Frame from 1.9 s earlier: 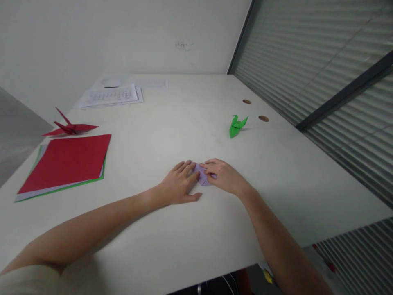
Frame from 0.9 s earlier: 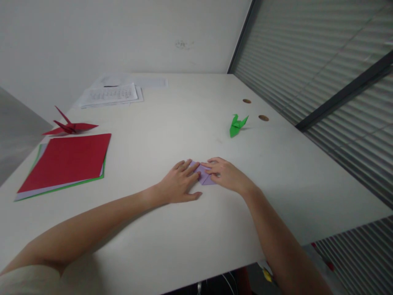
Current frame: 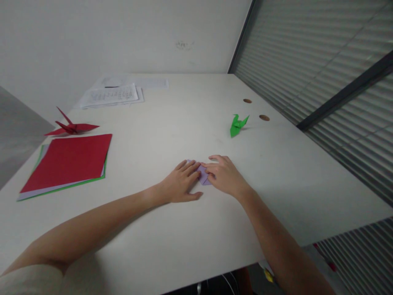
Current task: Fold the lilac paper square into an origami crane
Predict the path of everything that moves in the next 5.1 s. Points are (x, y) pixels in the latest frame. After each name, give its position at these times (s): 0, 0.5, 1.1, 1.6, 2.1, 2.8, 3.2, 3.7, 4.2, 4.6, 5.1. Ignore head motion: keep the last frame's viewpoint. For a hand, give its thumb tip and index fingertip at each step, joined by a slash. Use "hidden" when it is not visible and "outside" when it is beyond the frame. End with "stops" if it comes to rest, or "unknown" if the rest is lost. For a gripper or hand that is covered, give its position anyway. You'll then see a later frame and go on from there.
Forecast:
lilac folded paper: (203, 175) (202, 174) (205, 174) (203, 174) (205, 176) (206, 175) (206, 176) (202, 174) (210, 167) (211, 159) (214, 159)
left hand: (202, 196)/(201, 176) (201, 195)/(201, 175) (201, 195)/(200, 175) (202, 195)/(203, 174) (201, 195)/(202, 175) (201, 195)/(202, 176) (202, 192)/(202, 165) (200, 184)/(200, 171) (199, 171)/(195, 175) (201, 169)/(196, 176) (201, 171)/(193, 180)
right hand: (209, 172)/(203, 172) (208, 174)/(201, 168) (213, 181)/(209, 167) (198, 182)/(200, 167) (203, 191)/(206, 171) (209, 194)/(210, 174) (208, 191)/(210, 172) (208, 183)/(201, 177) (216, 161)/(209, 160) (209, 160)/(209, 163) (213, 160)/(211, 159)

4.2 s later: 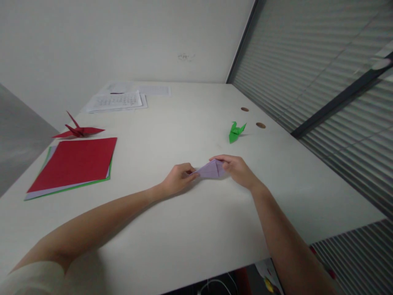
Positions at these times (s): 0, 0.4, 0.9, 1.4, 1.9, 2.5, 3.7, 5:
lilac folded paper: (211, 170) (211, 163) (215, 163) (212, 164) (213, 163) (206, 167) (202, 162) (211, 181)
left hand: (200, 174)/(196, 178) (203, 173)/(197, 179) (203, 174)/(195, 183) (203, 177)/(197, 187) (203, 177)/(198, 184) (206, 181)/(198, 187) (202, 173)/(198, 181) (205, 185)/(195, 191)
right hand: (217, 165)/(209, 163) (210, 164)/(210, 167) (213, 163)/(212, 163) (212, 164)/(211, 164) (214, 161)/(213, 160) (207, 167)/(205, 166) (210, 166)/(210, 178) (207, 171)/(209, 173)

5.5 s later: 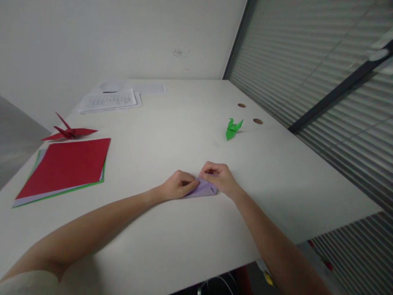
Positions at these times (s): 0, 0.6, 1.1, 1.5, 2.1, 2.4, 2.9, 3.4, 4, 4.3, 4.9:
lilac folded paper: (203, 188) (206, 182) (210, 173) (199, 174) (198, 169) (195, 168) (196, 170) (198, 171) stops
left hand: (201, 183)/(185, 190) (199, 180)/(182, 185) (198, 172)/(197, 180) (194, 174)/(194, 163) (198, 190)/(200, 176) (194, 178)/(196, 177) (196, 186)/(200, 177) (196, 197)/(206, 180) (193, 193)/(197, 189) (191, 191)/(196, 189) (189, 189)/(194, 190)
right hand: (199, 175)/(202, 178) (203, 168)/(208, 173) (213, 160)/(214, 162) (206, 172)/(208, 177) (199, 180)/(196, 179) (201, 180)/(196, 179) (201, 181)/(197, 179) (205, 178)/(203, 180) (203, 172)/(207, 174) stops

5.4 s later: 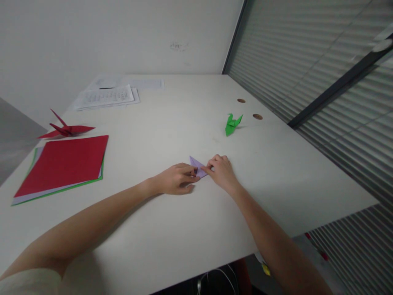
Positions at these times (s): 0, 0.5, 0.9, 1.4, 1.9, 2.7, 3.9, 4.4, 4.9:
lilac folded paper: (198, 169) (198, 168) (200, 167) (199, 167) (199, 167) (199, 167) (192, 173) (192, 177) (198, 163)
left hand: (193, 187)/(200, 182) (192, 187)/(198, 182) (193, 188)/(198, 181) (193, 187)/(197, 180) (194, 188)/(204, 176) (193, 188)/(202, 178) (199, 169)/(200, 172) (198, 163)/(191, 174) (198, 161)/(195, 173)
right hand: (202, 166)/(207, 171) (201, 166)/(208, 170) (203, 167)/(207, 170) (203, 167)/(208, 171) (202, 167)/(208, 171) (213, 168)/(219, 166) (199, 175)/(204, 180) (200, 174)/(204, 184) (207, 162)/(203, 175)

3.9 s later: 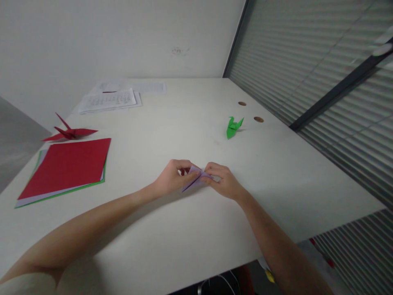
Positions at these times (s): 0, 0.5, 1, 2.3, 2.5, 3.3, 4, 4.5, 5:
lilac folded paper: (194, 176) (193, 181) (199, 166) (200, 174) (201, 174) (203, 174) (197, 168) (197, 170) (198, 172)
left hand: (200, 172)/(201, 176) (199, 166)/(193, 178) (200, 164)/(196, 176) (196, 165)/(192, 168) (194, 161)/(189, 164) (197, 182)/(201, 174) (198, 189)/(197, 177) (192, 191)/(196, 185) (187, 183)/(192, 185)
right hand: (201, 178)/(206, 183) (201, 177)/(206, 188) (208, 165)/(205, 178) (206, 170)/(202, 165) (205, 171)/(201, 161) (205, 165)/(203, 166) (201, 179)/(197, 178) (202, 170)/(203, 173) (202, 179)/(202, 175)

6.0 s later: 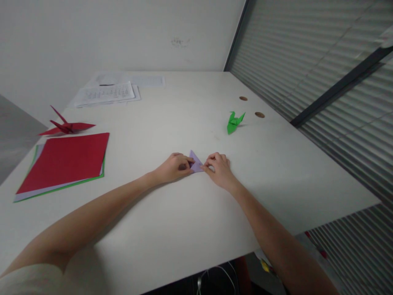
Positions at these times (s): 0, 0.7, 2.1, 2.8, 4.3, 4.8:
left hand: (194, 170)/(188, 173) (193, 170)/(188, 171) (194, 171)/(196, 167) (194, 172)/(196, 171) (192, 172)/(198, 165) (191, 170)/(196, 160)
right hand: (200, 165)/(204, 168) (200, 163)/(205, 168) (200, 162)/(205, 168) (197, 164)/(204, 166) (203, 164)/(205, 156) (209, 160)/(207, 157)

